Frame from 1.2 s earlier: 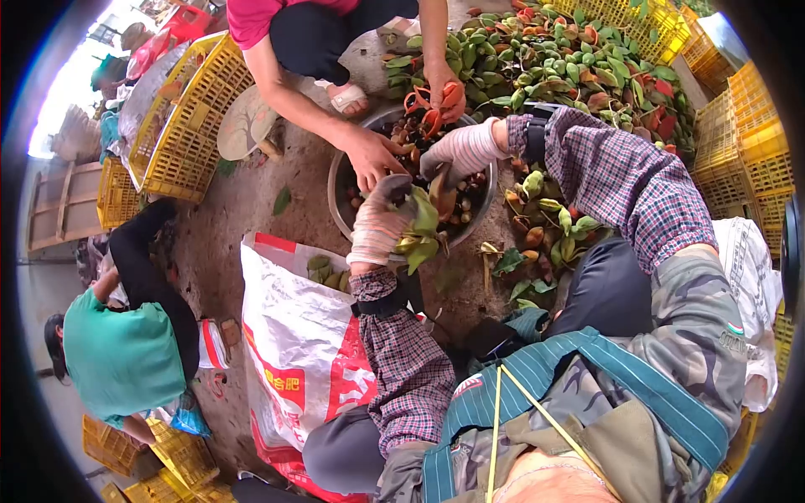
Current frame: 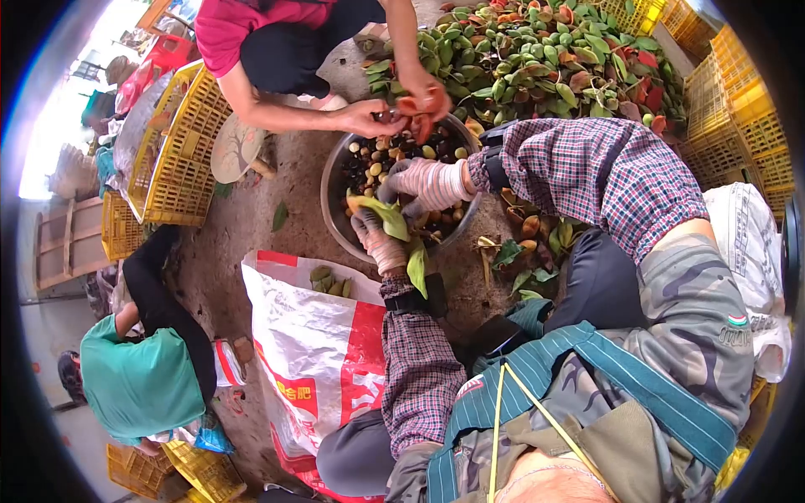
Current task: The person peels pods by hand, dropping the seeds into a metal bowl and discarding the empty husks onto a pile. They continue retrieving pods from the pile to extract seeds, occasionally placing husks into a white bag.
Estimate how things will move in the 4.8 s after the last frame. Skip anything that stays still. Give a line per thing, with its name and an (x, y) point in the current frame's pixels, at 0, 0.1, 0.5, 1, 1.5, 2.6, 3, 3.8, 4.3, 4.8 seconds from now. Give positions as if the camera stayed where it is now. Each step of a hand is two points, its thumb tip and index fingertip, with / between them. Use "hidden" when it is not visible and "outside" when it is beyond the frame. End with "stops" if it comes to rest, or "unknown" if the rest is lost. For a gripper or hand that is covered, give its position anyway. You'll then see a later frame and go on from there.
green seed pod cluster: (396, 229) (392, 231) (394, 233) (405, 229) (413, 233) (440, 241) (443, 241) (449, 239) (438, 226) (448, 224)
left hand: (372, 206)/(364, 200) (355, 211)/(368, 197) (353, 216)/(368, 194) (386, 211)/(363, 198) (345, 220)/(386, 204) (420, 209)/(413, 200) (419, 212)/(390, 194) (441, 221)/(426, 209) (446, 228)/(442, 227) (444, 210)/(410, 196)
right hand: (409, 216)/(379, 197) (411, 224)/(382, 202) (414, 216)/(396, 199) (416, 239)/(403, 216) (420, 196)/(424, 179) (402, 212)/(399, 204) (413, 218)/(402, 209) (408, 207)/(403, 205) (402, 182)/(407, 184) (401, 177)/(398, 184)

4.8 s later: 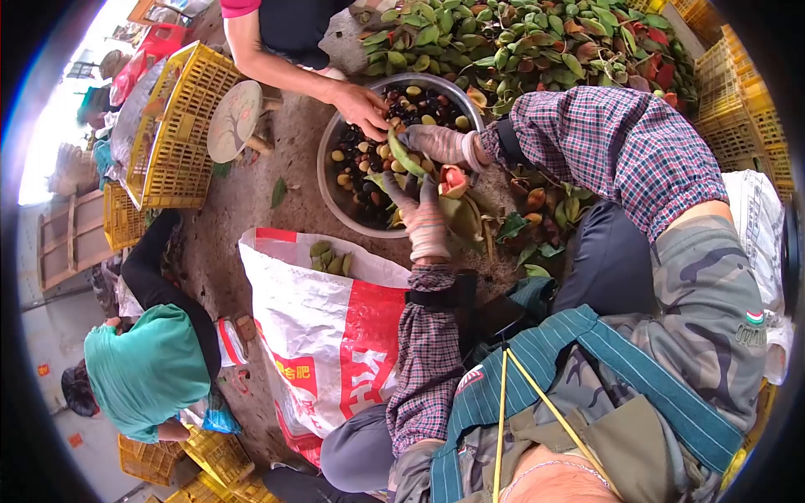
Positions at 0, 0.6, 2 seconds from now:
green seed pod cluster: (448, 196) (437, 203) (403, 189)
left hand: (443, 181)/(408, 167) (411, 179)/(398, 169) (375, 164)/(358, 152)
right hand: (396, 147)/(394, 155) (396, 140)/(388, 146) (411, 165)/(392, 158)

